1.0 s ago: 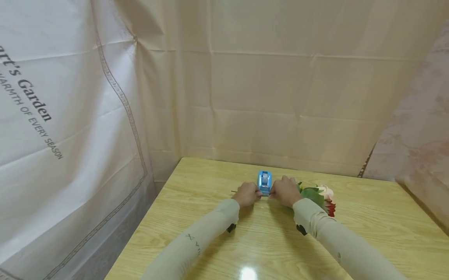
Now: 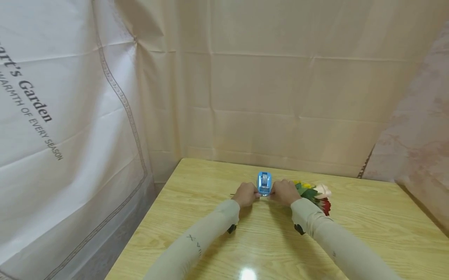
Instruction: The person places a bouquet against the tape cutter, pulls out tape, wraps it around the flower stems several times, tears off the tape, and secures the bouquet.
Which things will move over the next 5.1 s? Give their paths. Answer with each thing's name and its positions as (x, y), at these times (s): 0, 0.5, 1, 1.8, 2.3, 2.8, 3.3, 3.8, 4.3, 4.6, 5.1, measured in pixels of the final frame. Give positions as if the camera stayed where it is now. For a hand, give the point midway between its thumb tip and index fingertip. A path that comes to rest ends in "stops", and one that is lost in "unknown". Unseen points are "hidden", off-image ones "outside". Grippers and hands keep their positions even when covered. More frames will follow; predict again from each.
bouquet of artificial flowers: (308, 196) (305, 196) (309, 202) (309, 200) (309, 203) (309, 204) (310, 206) (309, 205) (309, 211) (311, 210) (313, 208)
left hand: (261, 196) (260, 196) (265, 199) (264, 201) (264, 203) (265, 204) (266, 207) (266, 204) (265, 203) (266, 207) (265, 209)
right hand: (270, 197) (267, 190) (271, 192) (269, 198) (271, 200) (272, 202) (270, 204) (270, 202) (268, 202) (269, 205) (270, 209)

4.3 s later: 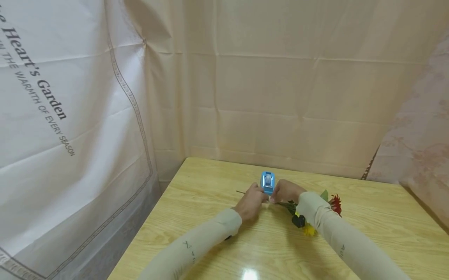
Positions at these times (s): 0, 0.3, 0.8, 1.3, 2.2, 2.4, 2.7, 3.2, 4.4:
bouquet of artificial flowers: (312, 210) (314, 209) (316, 208) (313, 202) (289, 173) (280, 172) (276, 173) (275, 173) (300, 174)
left hand: (268, 202) (269, 206) (269, 208) (267, 206) (275, 203) (275, 207) (269, 199) (265, 197) (261, 194)
right hand: (272, 201) (273, 204) (274, 208) (270, 203) (273, 197) (272, 196) (274, 198) (278, 201) (307, 201)

